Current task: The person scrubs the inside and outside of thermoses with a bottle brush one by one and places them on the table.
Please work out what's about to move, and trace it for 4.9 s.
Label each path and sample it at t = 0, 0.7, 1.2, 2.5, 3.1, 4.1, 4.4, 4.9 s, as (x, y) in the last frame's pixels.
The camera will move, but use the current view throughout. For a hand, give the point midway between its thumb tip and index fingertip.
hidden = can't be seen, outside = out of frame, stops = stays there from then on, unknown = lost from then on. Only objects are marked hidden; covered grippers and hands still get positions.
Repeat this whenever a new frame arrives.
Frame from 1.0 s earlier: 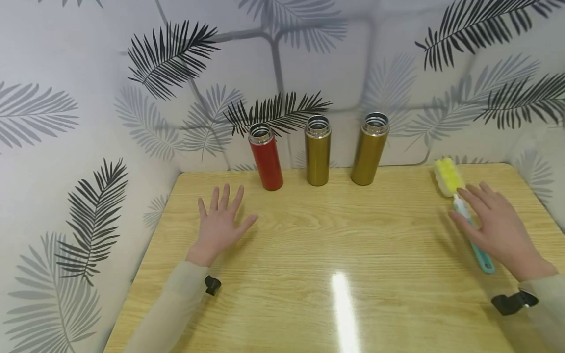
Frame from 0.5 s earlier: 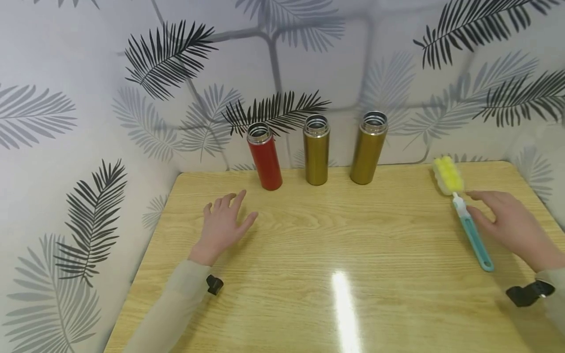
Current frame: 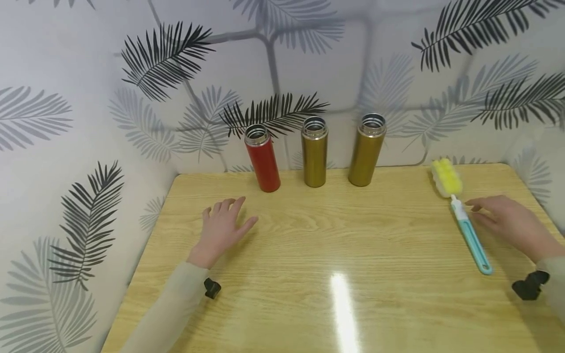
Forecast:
yellow sponge bottle brush with blue handle: (462, 216) (459, 215) (454, 215) (468, 194) (452, 189) (423, 193) stops
left hand: (255, 205) (255, 205) (253, 208) (262, 211) (272, 215) (259, 171) (259, 155) (266, 154)
right hand: (456, 210) (447, 216) (440, 216) (447, 196) (438, 190) (414, 192) stops

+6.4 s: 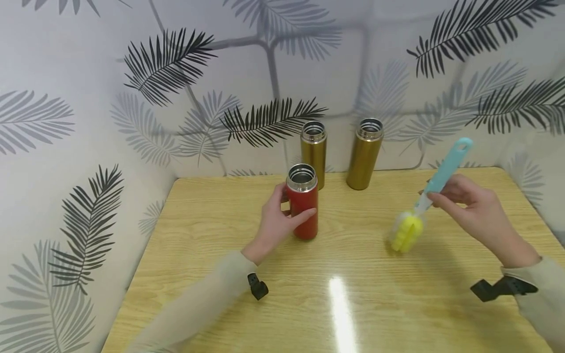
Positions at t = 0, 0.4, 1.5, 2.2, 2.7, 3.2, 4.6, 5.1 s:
yellow sponge bottle brush with blue handle: (428, 194) (430, 191) (431, 128) (400, 120) (382, 128) (383, 130) (364, 140) (373, 140)
red thermos: (304, 205) (317, 214) (324, 216) (323, 217) (324, 218) (323, 218) (323, 218) (312, 210)
left hand: (305, 194) (319, 205) (324, 206) (324, 207) (323, 206) (324, 206) (325, 204) (320, 200)
right hand: (420, 193) (424, 187) (429, 118) (404, 111) (397, 105) (410, 94) (380, 108) (388, 115)

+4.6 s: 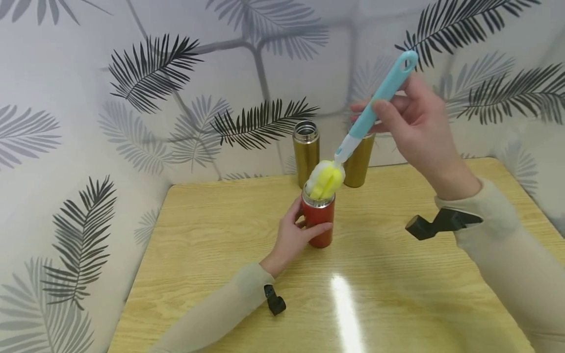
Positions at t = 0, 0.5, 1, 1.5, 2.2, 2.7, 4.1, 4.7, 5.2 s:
yellow sponge bottle brush with blue handle: (354, 139) (362, 139) (358, 149) (355, 154) (348, 165) (345, 169) (328, 190) (344, 179) (333, 185)
red thermos: (319, 218) (307, 211) (301, 203) (297, 203) (295, 203) (293, 204) (306, 202) stops
left hand: (320, 204) (314, 200) (310, 196) (306, 196) (303, 197) (300, 199) (313, 197) (308, 199) (309, 199)
right hand: (368, 106) (377, 113) (375, 127) (374, 135) (371, 147) (366, 153) (349, 174) (365, 163) (352, 170)

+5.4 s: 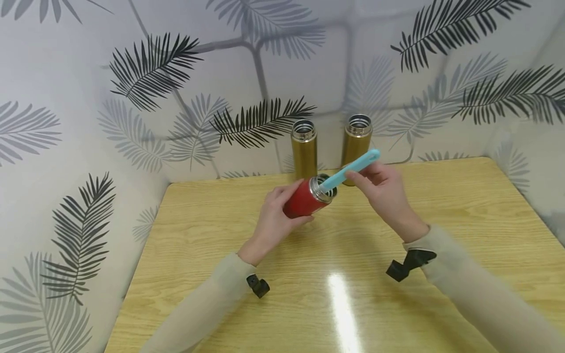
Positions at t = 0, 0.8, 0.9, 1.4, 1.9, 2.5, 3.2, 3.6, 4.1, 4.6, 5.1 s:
yellow sponge bottle brush with blue handle: (323, 187) (331, 184) (335, 180) (347, 173) (353, 167) (367, 158) (385, 151) (394, 146) (405, 129) (393, 136) (391, 137)
right hand: (344, 174) (347, 167) (352, 164) (365, 156) (371, 149) (389, 142) (407, 133) (419, 129) (431, 118) (419, 122) (416, 126)

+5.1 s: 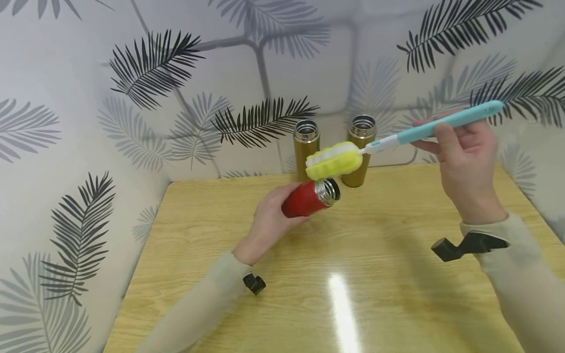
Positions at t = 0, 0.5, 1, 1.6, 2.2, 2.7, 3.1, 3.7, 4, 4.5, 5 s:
yellow sponge bottle brush with blue handle: (396, 139) (397, 144) (402, 147) (402, 148) (406, 153) (406, 145) (399, 136) (408, 137) (415, 141) (425, 146) (421, 144)
red thermos: (301, 201) (302, 198) (302, 195) (300, 190) (296, 188) (299, 192) (307, 196) (309, 197) (306, 192) (303, 196) (310, 202)
left hand: (305, 199) (306, 198) (306, 194) (303, 189) (299, 186) (304, 191) (308, 194) (312, 197) (307, 191) (305, 185) (304, 184)
right hand: (422, 128) (421, 134) (424, 136) (424, 135) (430, 137) (432, 130) (427, 124) (433, 128) (441, 131) (450, 131) (459, 129)

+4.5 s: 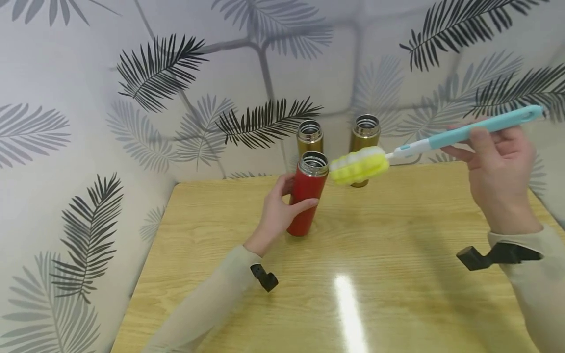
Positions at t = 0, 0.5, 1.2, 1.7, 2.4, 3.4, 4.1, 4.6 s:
yellow sponge bottle brush with blue handle: (428, 144) (424, 143) (419, 141) (404, 147) (399, 161) (394, 173) (391, 174) (391, 190)
red thermos: (306, 196) (313, 202) (321, 204) (319, 202) (312, 197) (316, 195) (316, 195) (311, 190)
right hand: (454, 129) (463, 127) (455, 129) (442, 144) (431, 166) (402, 183) (395, 183) (394, 196)

